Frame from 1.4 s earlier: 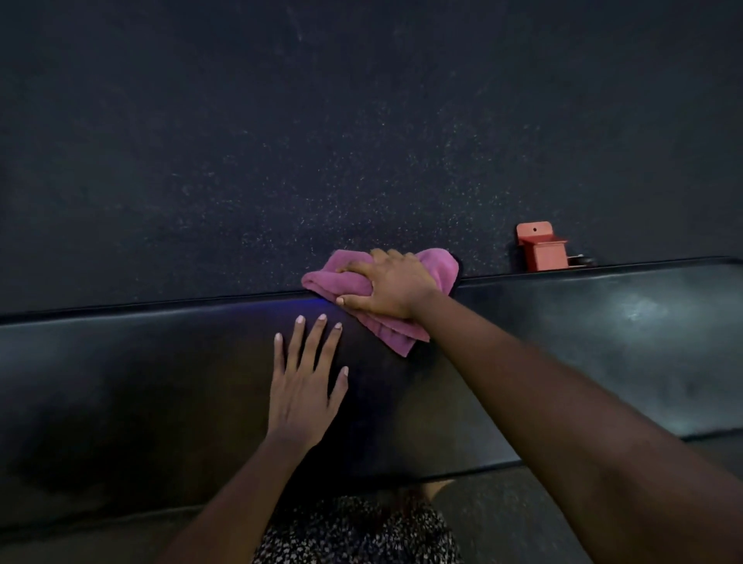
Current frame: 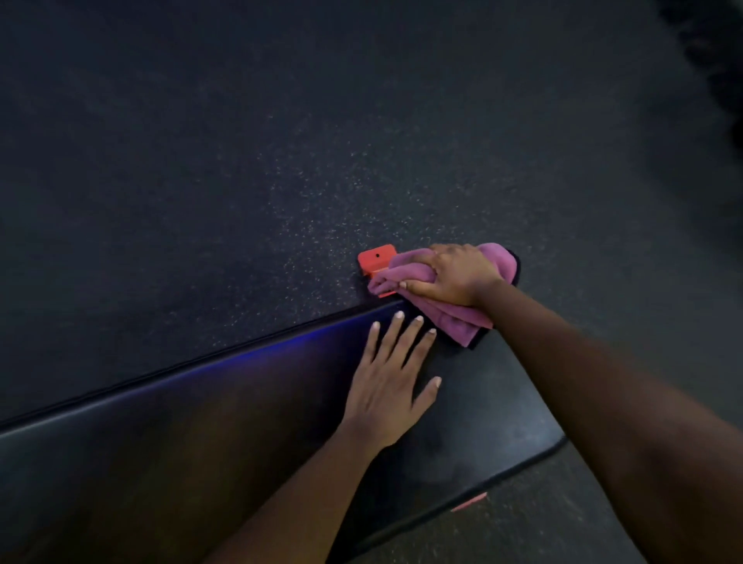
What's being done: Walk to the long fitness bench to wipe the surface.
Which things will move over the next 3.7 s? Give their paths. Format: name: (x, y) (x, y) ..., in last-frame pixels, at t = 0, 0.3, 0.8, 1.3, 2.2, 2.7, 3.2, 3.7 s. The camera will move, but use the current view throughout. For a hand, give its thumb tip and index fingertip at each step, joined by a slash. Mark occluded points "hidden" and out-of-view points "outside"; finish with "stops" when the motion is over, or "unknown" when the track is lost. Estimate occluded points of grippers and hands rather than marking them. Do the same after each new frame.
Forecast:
pink cleaning cloth: (447, 291) (481, 281) (567, 390) (563, 490) outside outside hidden hidden
left hand: (438, 378)/(429, 336) (463, 394)/(460, 346) (459, 395)/(464, 342) (471, 399)/(471, 348) outside outside outside unknown
right hand: (408, 280)/(408, 255) (461, 272)/(459, 243) (548, 371)/(570, 334) (562, 458)/(600, 442) outside outside unknown

